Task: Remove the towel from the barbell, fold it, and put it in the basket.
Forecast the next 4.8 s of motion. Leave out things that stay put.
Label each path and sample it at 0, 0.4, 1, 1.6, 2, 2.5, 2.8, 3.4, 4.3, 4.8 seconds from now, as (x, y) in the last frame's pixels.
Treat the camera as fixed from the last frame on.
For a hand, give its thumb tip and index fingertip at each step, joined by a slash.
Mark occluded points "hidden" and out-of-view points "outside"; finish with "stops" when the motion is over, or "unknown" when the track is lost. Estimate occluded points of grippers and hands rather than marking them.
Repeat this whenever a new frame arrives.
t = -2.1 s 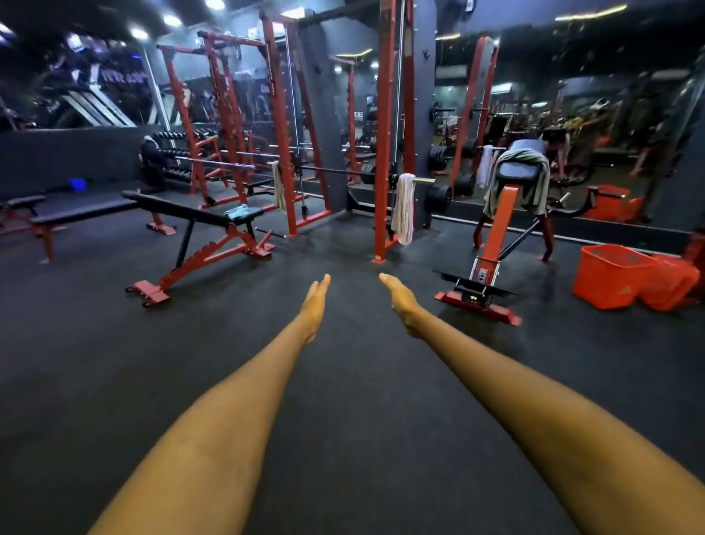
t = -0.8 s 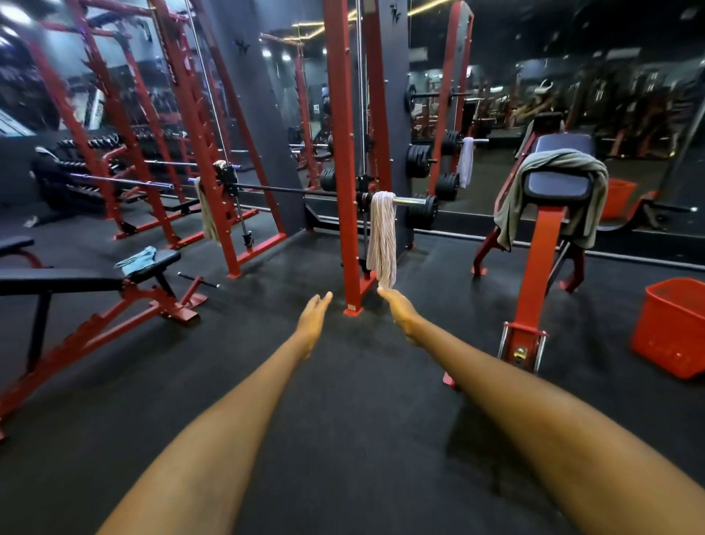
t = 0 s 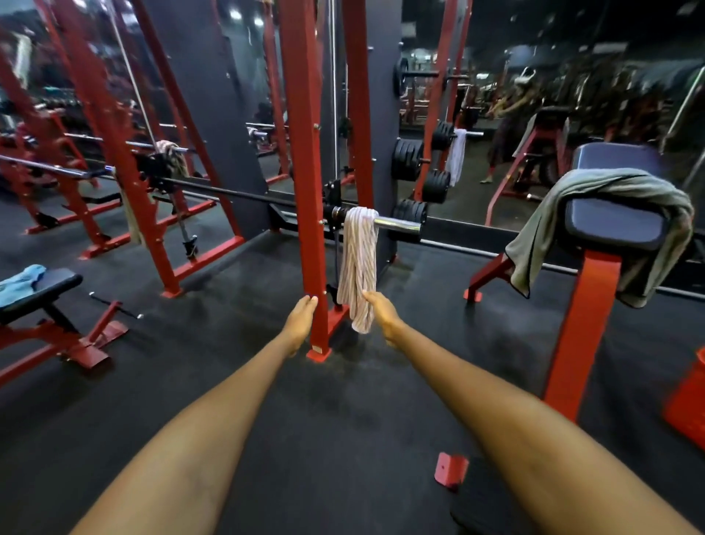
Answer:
lilac and white striped towel: (358, 267) (358, 267) (358, 267) (359, 268) (360, 266) (357, 238) (356, 247) (355, 270) (294, 318) (288, 318)
left hand: (315, 300)/(312, 298) (348, 249)/(342, 245) (356, 216)/(352, 213) (364, 219)/(360, 209) (361, 217)/(356, 210) (368, 204)/(357, 199) (367, 201)/(356, 204) (349, 206)/(344, 225) (301, 241)/(297, 252) unknown
right hand: (364, 293)/(363, 293) (369, 235)/(369, 238) (368, 206)/(366, 209) (363, 212)/(357, 203) (363, 206)/(360, 207) (364, 183)/(362, 179) (360, 180)/(359, 185) (345, 232)/(350, 229) (318, 247)/(317, 278) unknown

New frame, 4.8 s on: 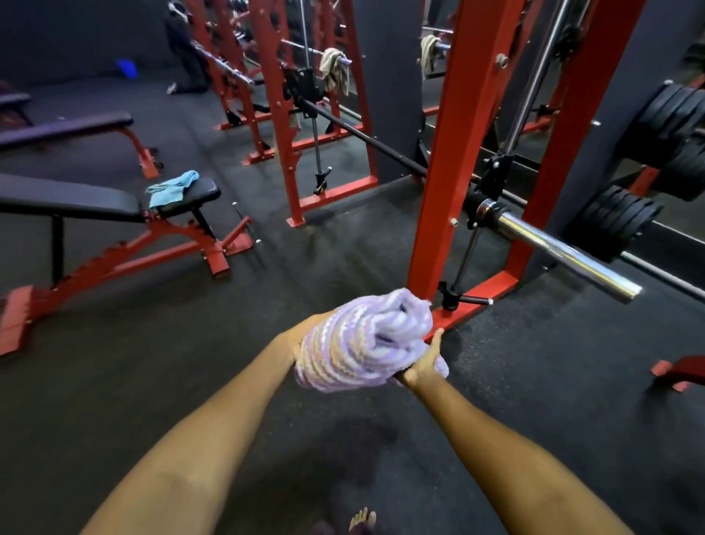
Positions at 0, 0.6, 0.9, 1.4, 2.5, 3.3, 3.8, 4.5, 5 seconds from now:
lilac and white striped towel: (361, 340) (352, 338) (345, 309) (325, 336) (205, 273) (163, 199) (146, 177) (137, 167) (140, 169)

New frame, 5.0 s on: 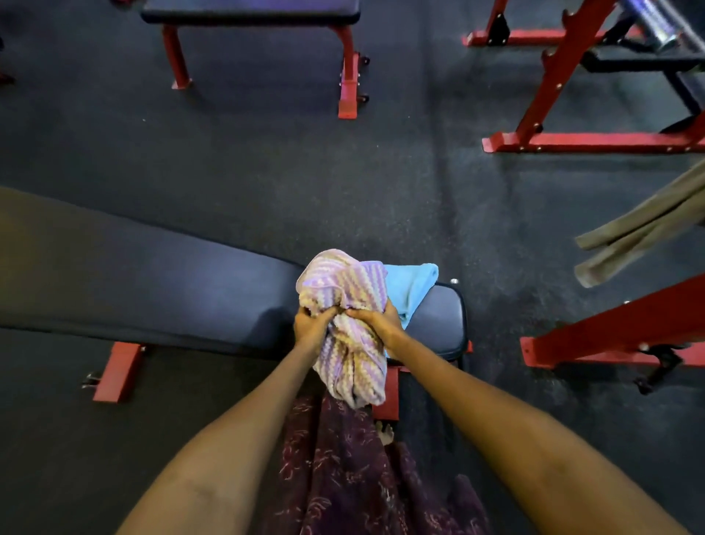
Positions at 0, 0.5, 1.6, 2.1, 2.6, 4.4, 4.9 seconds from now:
lilac and white striped towel: (346, 323) (342, 295) (343, 278) (377, 297) (418, 320) hidden hidden
light blue towel: (407, 288) (407, 288) (380, 236) (400, 232) (434, 240) hidden hidden
left hand: (336, 309)/(320, 302) (342, 284)/(323, 276) (338, 260)/(322, 261) (370, 221)/(372, 220) (410, 223)/(406, 238) unknown
right hand: (344, 310)/(367, 294) (379, 273)/(393, 273) (376, 267)/(379, 242) (373, 255)/(368, 239) (440, 239)/(473, 217) unknown

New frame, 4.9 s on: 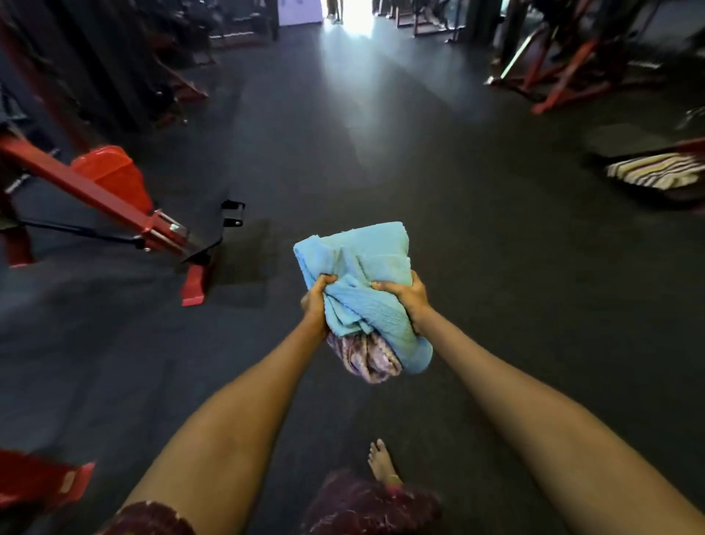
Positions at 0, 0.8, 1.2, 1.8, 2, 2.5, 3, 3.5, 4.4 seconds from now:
lilac and white striped towel: (367, 357) (332, 212) (311, 172) (285, 130) (278, 124) (253, 104) (223, 95) (195, 92) (129, 93)
light blue towel: (363, 287) (321, 154) (299, 121) (272, 87) (264, 84) (237, 71) (203, 66) (174, 67) (102, 75)
left hand: (335, 279)/(340, 287) (304, 145)/(306, 157) (284, 115)/(285, 127) (258, 83)/(260, 94) (251, 80)/(254, 90) (225, 69)/(225, 77) (193, 66)/(194, 72) (164, 68)/(164, 75) (93, 77)/(93, 85)
right hand: (372, 285)/(391, 270) (324, 149)/(336, 148) (302, 116)/(310, 115) (273, 81)/(282, 82) (265, 79)/(273, 80) (237, 67)/(241, 68) (204, 63)/(206, 63) (174, 63)/(174, 65) (101, 68)/(94, 75)

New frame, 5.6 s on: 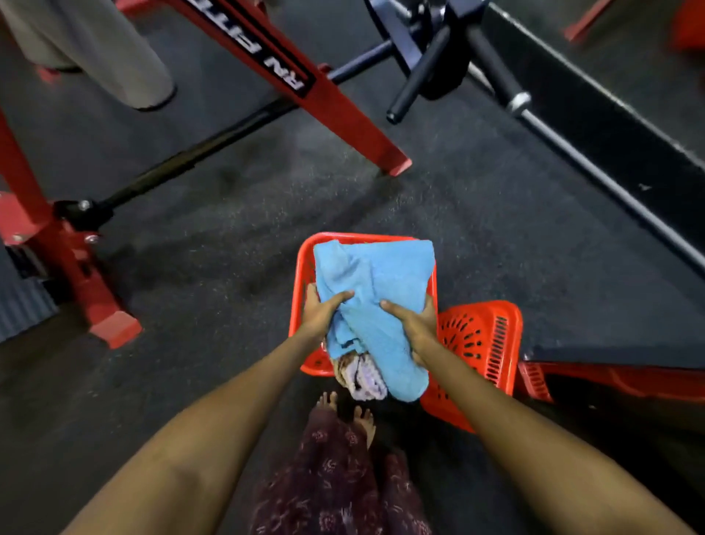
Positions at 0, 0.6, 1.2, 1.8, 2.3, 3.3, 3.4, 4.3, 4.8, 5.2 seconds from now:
lilac and white striped towel: (361, 376) (347, 336) (347, 336) hidden hidden hidden hidden hidden hidden hidden
light blue towel: (377, 303) (352, 296) (352, 296) (352, 296) hidden hidden hidden hidden hidden hidden
left hand: (353, 295)/(333, 288) (348, 294)/(332, 287) (340, 248)/(324, 233) outside unknown
right hand: (375, 301)/(397, 292) (376, 304)/(400, 291) (375, 257)/(388, 251) outside unknown

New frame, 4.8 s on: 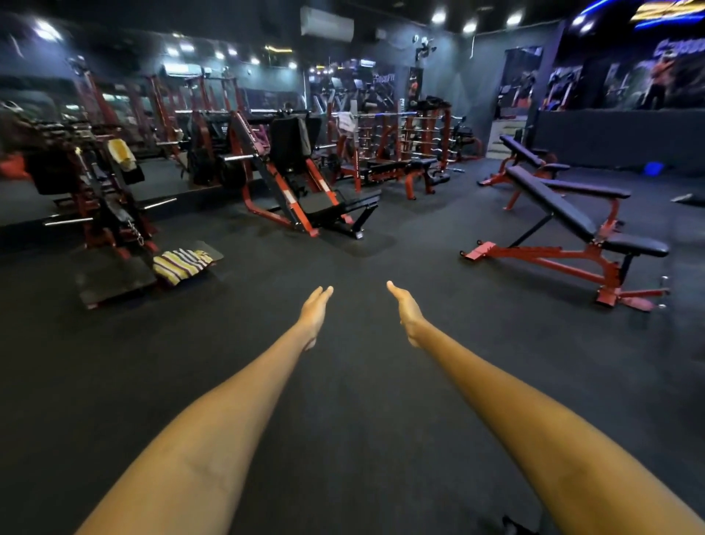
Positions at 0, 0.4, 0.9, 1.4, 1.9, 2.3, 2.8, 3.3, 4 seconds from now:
left hand: (332, 288)/(321, 287) (365, 230)/(360, 232) (397, 190)/(393, 194) (431, 176)/(425, 181) (505, 168)/(502, 172) (569, 159)/(567, 162) (635, 162)/(634, 165) (694, 171)/(693, 174) outside
right hand: (386, 282)/(393, 289) (394, 230)/(402, 240) (419, 190)/(425, 198) (449, 182)/(453, 188) (520, 174)/(525, 179) (588, 164)/(590, 168) (649, 165)/(655, 169) outside outside

